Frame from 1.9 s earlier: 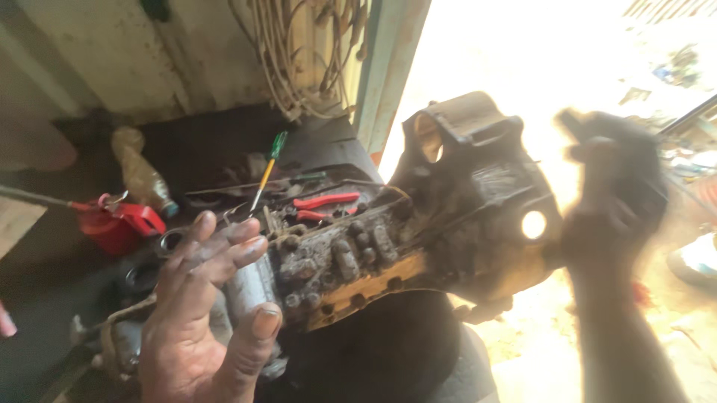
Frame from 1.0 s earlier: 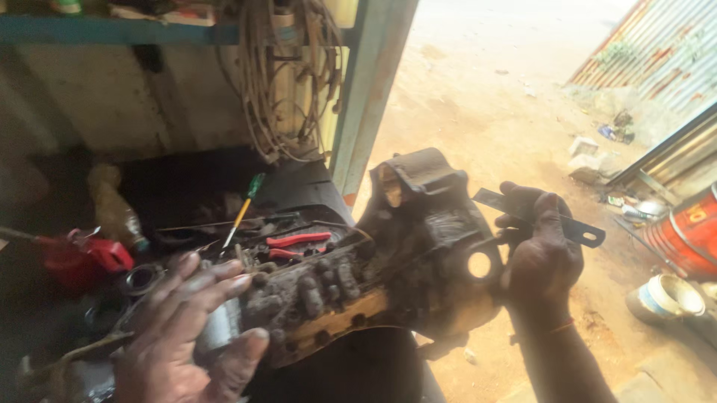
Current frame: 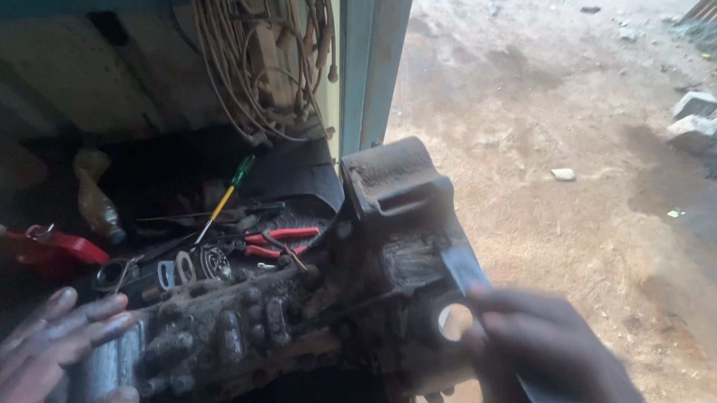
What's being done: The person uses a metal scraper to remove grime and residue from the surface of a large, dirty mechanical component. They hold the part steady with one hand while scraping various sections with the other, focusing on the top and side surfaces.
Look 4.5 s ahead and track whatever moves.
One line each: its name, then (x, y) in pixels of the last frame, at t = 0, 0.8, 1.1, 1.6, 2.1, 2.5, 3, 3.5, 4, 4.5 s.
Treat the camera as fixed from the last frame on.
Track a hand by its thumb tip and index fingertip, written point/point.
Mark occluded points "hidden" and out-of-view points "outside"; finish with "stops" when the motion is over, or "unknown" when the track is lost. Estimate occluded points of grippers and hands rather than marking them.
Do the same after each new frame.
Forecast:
flat metal scraper blade: (499, 325) (532, 316) (532, 299) (531, 312) (508, 313) (508, 320) (507, 315) (505, 352) (505, 314) (532, 298)
large greasy engine casing: (308, 319) (321, 303) (320, 302) (311, 310) (310, 315) (317, 323) (315, 315) (308, 322) (317, 305) (315, 305)
left hand: (135, 387)/(124, 324) (138, 371)/(166, 315) (158, 383)/(165, 301) (149, 352)/(111, 309) (160, 338)/(120, 305) (175, 336)/(124, 300) (172, 359)/(131, 302) outside/(156, 332) (183, 391)/(177, 320) (166, 386)/(172, 330)
right hand: (469, 336)/(492, 322) (472, 291)/(488, 287) (475, 277)/(493, 276) (468, 280)/(490, 277) (456, 287)/(473, 273) (460, 294)/(470, 280) (461, 288)/(476, 279) (464, 331)/(481, 322) (463, 291)/(473, 285) (480, 272)/(481, 272)

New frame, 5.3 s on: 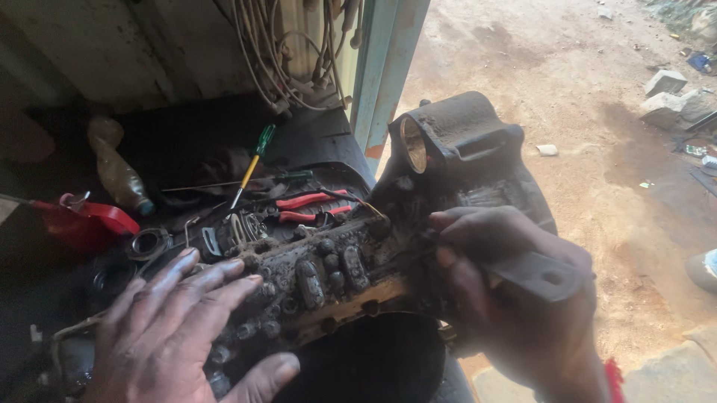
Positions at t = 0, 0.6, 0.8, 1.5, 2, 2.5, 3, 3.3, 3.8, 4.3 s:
flat metal scraper blade: (499, 263) (580, 240) (607, 266) (651, 234) (654, 202) (601, 147) (605, 140) (609, 134) (595, 114) (567, 38)
large greasy engine casing: (375, 266) (375, 254) (375, 254) (383, 243) (378, 235) (377, 226) (375, 227) (371, 227) (376, 233) (377, 231)
left hand: (286, 366)/(246, 280) (554, 97)/(493, 85) (547, 92)/(490, 101) (536, 102)/(480, 78) (507, 85)/(470, 99) (501, 88)/(463, 110) (494, 90)/(458, 108) (488, 88)/(450, 104) (490, 86)/(453, 96) (470, 83)/(454, 93)
right hand: (460, 260)/(459, 244) (543, 231)/(550, 218) (563, 246)/(569, 229) (599, 210)/(606, 196) (596, 181)/(598, 169) (558, 138)/(547, 138) (558, 131)/(541, 144) (560, 123)/(546, 134) (563, 103)/(548, 112) (536, 56)/(524, 56)

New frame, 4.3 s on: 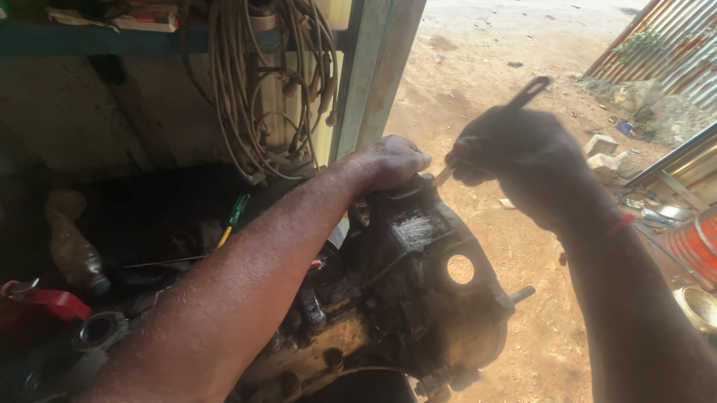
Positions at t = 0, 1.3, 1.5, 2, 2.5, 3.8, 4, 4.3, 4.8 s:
flat metal scraper blade: (491, 131) (484, 134) (481, 133) (380, 179) (480, 118) (504, 156) (493, 167) (510, 156) (516, 167)
large greasy engine casing: (356, 297) (352, 292) (352, 294) (352, 296) (358, 284) (373, 296) (366, 301) (359, 293) (365, 289)
left hand: (428, 159)/(417, 167) (422, 161)/(414, 166) (421, 164)/(415, 168) (424, 163)/(418, 175) (417, 168)/(414, 167) (426, 166)/(425, 171) (420, 169)/(417, 173) (409, 171)/(409, 173) (422, 167)/(420, 174)
right hand: (469, 145)/(462, 144) (462, 162)/(454, 155) (457, 164)/(451, 157) (371, 213)/(367, 199) (455, 152)/(452, 146) (479, 175)/(482, 164) (472, 183)/(476, 175) (479, 178)/(481, 170) (485, 185)/(480, 185)

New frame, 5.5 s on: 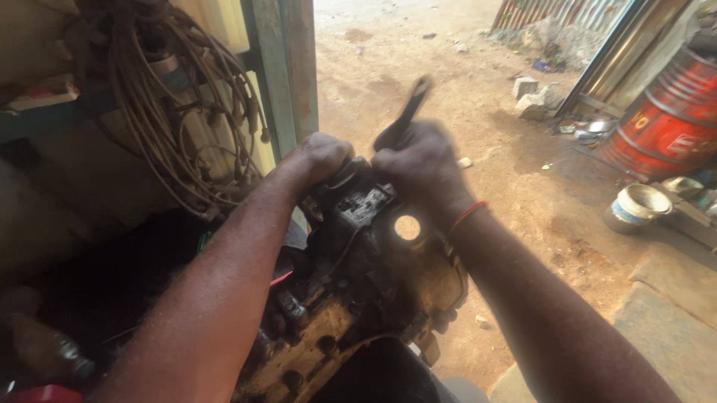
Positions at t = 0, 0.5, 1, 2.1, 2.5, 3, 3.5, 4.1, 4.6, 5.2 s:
flat metal scraper blade: (395, 132) (393, 136) (423, 139) (398, 144) (372, 134) (430, 150) (422, 157) (436, 161) (437, 196) (442, 209)
right hand: (383, 158)/(379, 158) (370, 157)/(368, 156) (399, 159)/(396, 154) (372, 164)/(367, 165) (355, 166)/(352, 167) (399, 166)/(397, 160) (396, 182)/(390, 174) (403, 185)/(397, 172) (390, 206)/(393, 201) (392, 212)/(393, 206)

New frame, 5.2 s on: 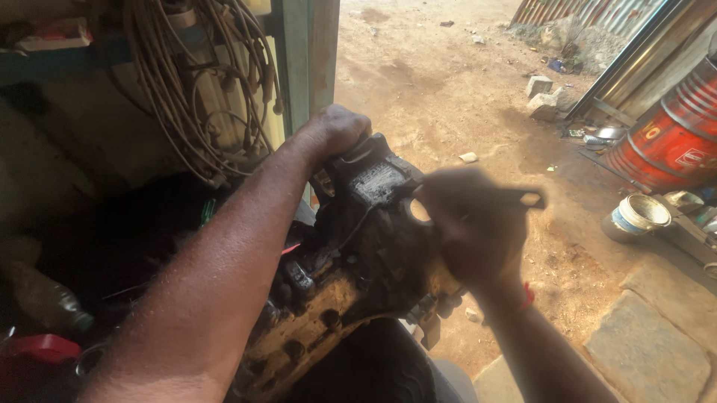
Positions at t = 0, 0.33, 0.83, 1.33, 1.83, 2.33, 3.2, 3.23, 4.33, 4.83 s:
flat metal scraper blade: (476, 195) (471, 199) (453, 267) (452, 292) (431, 281) (429, 264) (481, 235) (482, 235) (467, 182) (433, 173)
right hand: (424, 193)/(425, 188) (429, 195)/(426, 190) (409, 248)/(409, 235) (417, 283)/(414, 256) (398, 253)/(392, 243) (412, 244)/(402, 226) (447, 221)/(441, 205) (447, 225)/(440, 206) (426, 190)/(421, 185) (397, 175)/(396, 172)

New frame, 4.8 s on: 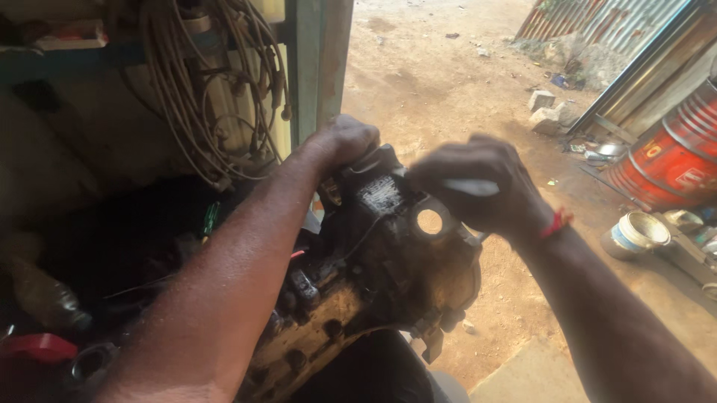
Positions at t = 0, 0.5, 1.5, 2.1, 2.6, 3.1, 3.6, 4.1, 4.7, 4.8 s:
flat metal scraper blade: (450, 182) (462, 132) (389, 151) (430, 151) (460, 130) (419, 135) (463, 127) (448, 116) (437, 129) (440, 132)
large greasy engine casing: (347, 266) (353, 265) (360, 264) (357, 264) stops
left hand: (371, 139)/(370, 148) (379, 138)/(376, 145) (387, 137)/(386, 141) (382, 139)/(378, 147) stops
right hand: (414, 182)/(413, 180) (426, 145)/(421, 139) (384, 168)/(384, 162) (420, 164)/(421, 162) (426, 157)/(415, 150) (404, 160)/(400, 157) (435, 143)/(426, 146) (425, 136)/(416, 138) (414, 146)/(406, 147) (410, 146)/(403, 147)

